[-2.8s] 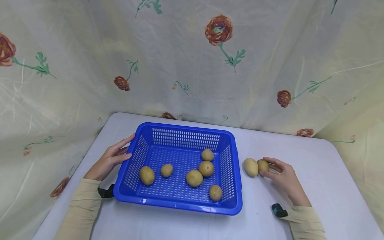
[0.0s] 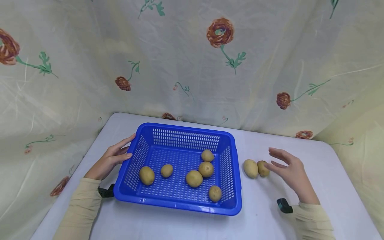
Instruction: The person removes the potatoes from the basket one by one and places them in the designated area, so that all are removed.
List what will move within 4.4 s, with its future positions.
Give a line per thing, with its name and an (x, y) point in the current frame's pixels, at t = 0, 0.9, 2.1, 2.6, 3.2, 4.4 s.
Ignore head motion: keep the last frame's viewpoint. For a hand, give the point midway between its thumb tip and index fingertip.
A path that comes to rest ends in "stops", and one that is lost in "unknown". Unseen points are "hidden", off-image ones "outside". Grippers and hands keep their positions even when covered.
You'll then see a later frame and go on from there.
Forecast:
right hand: (266, 154) (252, 145) (214, 156) (207, 161) (199, 165) (194, 173)

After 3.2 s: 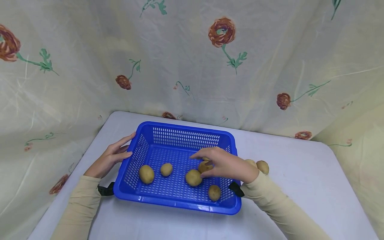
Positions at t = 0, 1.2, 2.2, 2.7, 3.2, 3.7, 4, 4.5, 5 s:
light yellow potato: (193, 177) (192, 177) (192, 178) (191, 179) (191, 178) (191, 175) (189, 172) (189, 163) (191, 155)
right hand: (199, 165) (194, 173) (194, 176) (192, 176) (192, 176) (193, 172) (192, 170) (193, 161) (195, 153)

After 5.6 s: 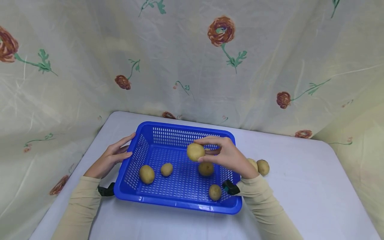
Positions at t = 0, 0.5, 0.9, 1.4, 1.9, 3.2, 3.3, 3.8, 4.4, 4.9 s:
light yellow potato: (196, 152) (204, 150) (213, 149) (222, 150) (233, 151) (259, 159) (261, 160) (271, 161) (277, 164) (279, 167)
right hand: (200, 150) (208, 148) (217, 147) (225, 148) (236, 149) (259, 155) (261, 156) (270, 157) (277, 160) (279, 163)

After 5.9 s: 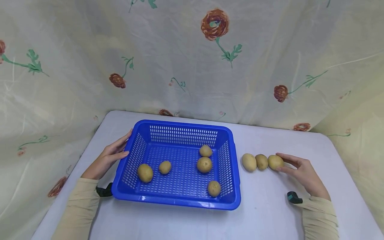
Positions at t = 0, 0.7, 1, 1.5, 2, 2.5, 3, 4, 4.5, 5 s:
right hand: (275, 158) (275, 157) (278, 155) (279, 152) (274, 150) (259, 147) (247, 146) (224, 148) (213, 153) (204, 157)

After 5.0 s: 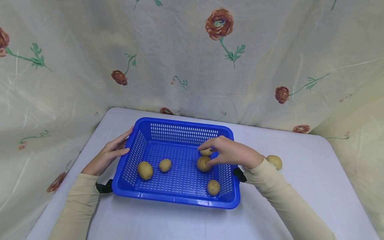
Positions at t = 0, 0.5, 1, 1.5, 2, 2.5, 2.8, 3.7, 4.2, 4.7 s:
round golden-brown potato: (204, 163) (204, 163) (203, 163) (203, 163) (202, 164) (202, 163) (201, 160) (203, 151) (213, 146) (223, 146)
right hand: (205, 156) (203, 160) (204, 162) (204, 163) (204, 164) (203, 163) (201, 159) (205, 149) (215, 145) (225, 144)

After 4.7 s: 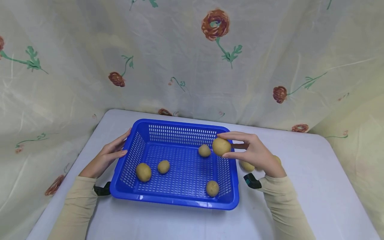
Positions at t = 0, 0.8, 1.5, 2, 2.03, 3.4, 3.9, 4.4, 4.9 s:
round golden-brown potato: (221, 147) (236, 149) (243, 157) (249, 161) (250, 161) (282, 161) (290, 163) (291, 166) (289, 167)
right hand: (223, 145) (238, 147) (244, 154) (249, 159) (250, 159) (281, 158) (289, 159) (289, 162) (286, 162)

